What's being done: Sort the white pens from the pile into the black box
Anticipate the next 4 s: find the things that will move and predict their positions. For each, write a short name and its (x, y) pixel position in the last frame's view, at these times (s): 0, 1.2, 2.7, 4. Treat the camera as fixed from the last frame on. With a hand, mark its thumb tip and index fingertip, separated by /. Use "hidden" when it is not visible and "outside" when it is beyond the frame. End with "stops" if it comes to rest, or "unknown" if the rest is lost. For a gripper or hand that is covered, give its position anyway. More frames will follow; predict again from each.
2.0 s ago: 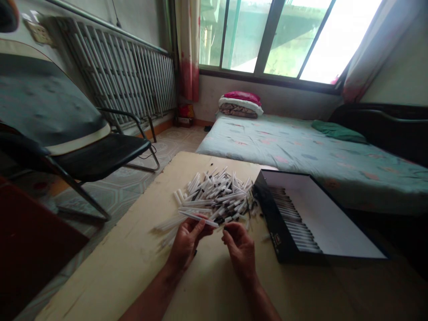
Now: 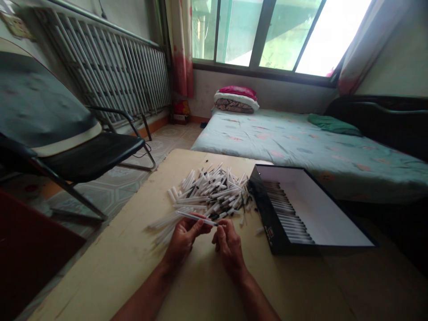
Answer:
left hand: (204, 221)/(205, 219) (206, 222)/(207, 220) (208, 225)/(208, 222) (191, 214)/(191, 213)
right hand: (219, 227)/(216, 228) (219, 227)/(215, 231) (219, 228)/(213, 230) (294, 211)/(290, 214)

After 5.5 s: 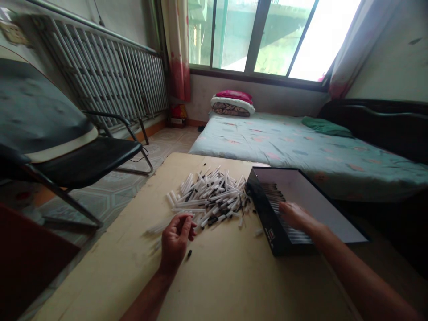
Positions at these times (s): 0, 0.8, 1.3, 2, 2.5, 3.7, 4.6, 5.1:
white pen: hidden (278, 193) (246, 228) (230, 236) (224, 240) (222, 239) hidden hidden
translucent pen cap: hidden hidden hidden (216, 219) (214, 227) (217, 228) hidden hidden
left hand: (192, 219)/(192, 218) (197, 222)/(197, 220) (228, 220)/(232, 217) (216, 215)/(215, 211) (214, 225)/(212, 221) (215, 228)/(212, 221) (203, 226)/(201, 218) (195, 221)/(193, 215)

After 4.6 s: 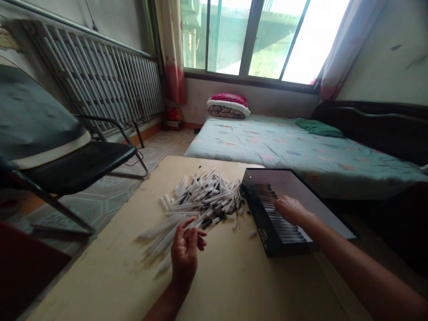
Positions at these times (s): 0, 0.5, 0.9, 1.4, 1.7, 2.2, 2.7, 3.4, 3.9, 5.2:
white pen: hidden hidden hidden hidden (202, 223) (191, 225) (186, 212) (180, 215) (180, 216) (197, 224)
thin black pen refill: hidden hidden hidden hidden hidden hidden (225, 205) (201, 242) hidden hidden
left hand: (196, 229)/(194, 221) (187, 225)/(186, 218) (177, 221)/(176, 215) (177, 220)/(177, 215) (198, 227)/(201, 226) (199, 226)/(200, 222) (187, 218)/(188, 214) (184, 219)/(185, 218) (178, 220)/(178, 217) (199, 224)/(197, 223)
right hand: (282, 208)/(279, 211) (263, 198)/(263, 202) (215, 219)/(208, 217) (211, 215)/(208, 217) (216, 226)/(210, 226) (237, 211)/(235, 210) (227, 217)/(227, 221) (206, 250)/(204, 250) (204, 241)/(199, 247) (217, 236)/(216, 231)

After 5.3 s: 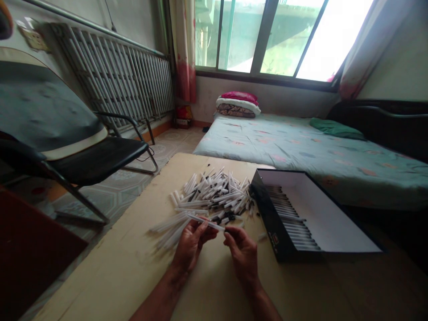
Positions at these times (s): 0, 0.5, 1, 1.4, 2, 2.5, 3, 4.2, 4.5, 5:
white pen: (207, 222) (208, 223) (208, 223) (208, 223) (208, 223) (209, 224) (209, 225) (236, 219) (219, 228) (222, 228)
left hand: (209, 223)/(207, 221) (211, 224)/(208, 222) (211, 224)/(209, 222) (211, 224)/(208, 222) (211, 224)/(209, 222) (211, 225)/(209, 223) (212, 225)/(210, 223) (223, 209)/(222, 207) (201, 214)/(199, 210) (206, 224)/(203, 219)
right hand: (227, 234)/(226, 229) (230, 234)/(225, 236) (229, 234)/(226, 240) (229, 235)/(226, 242) (229, 235)/(225, 240) (229, 234)/(225, 241) (229, 236)/(226, 247) (240, 231)/(237, 231) (226, 242)/(222, 237) (229, 241)/(224, 242)

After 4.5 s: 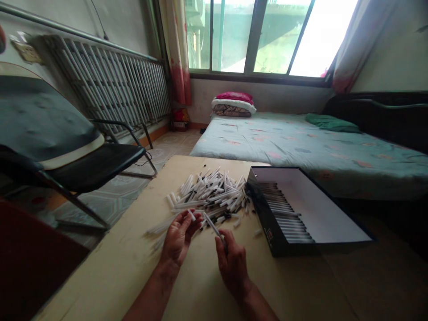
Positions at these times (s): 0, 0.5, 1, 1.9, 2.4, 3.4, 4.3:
white pen: (213, 226) (216, 226) (208, 232) (205, 233) (204, 234) (291, 206) hidden
translucent pen cap: (192, 215) (191, 218) (190, 222) (199, 224) (200, 228) (280, 203) hidden
left hand: (195, 213)/(193, 210) (200, 223)/(198, 218) (189, 215)/(191, 216) (199, 219)/(201, 216) (199, 220)/(202, 218) (185, 217)/(185, 211) (183, 217)/(185, 213)
right hand: (220, 240)/(216, 236) (223, 238)/(219, 240) (216, 244)/(214, 249) (211, 245)/(209, 251) (208, 241)/(205, 255) (307, 210)/(303, 210) (288, 209)/(289, 210)

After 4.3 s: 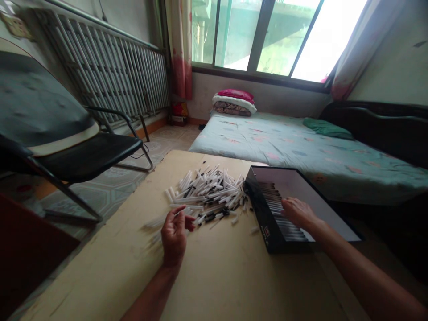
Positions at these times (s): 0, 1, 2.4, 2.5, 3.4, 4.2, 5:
right hand: (285, 209)/(285, 209) (232, 224)/(226, 223) (226, 199)/(222, 199) (225, 199)/(221, 200) (215, 218)/(209, 216) (214, 202)/(210, 203) (238, 229)/(239, 224)

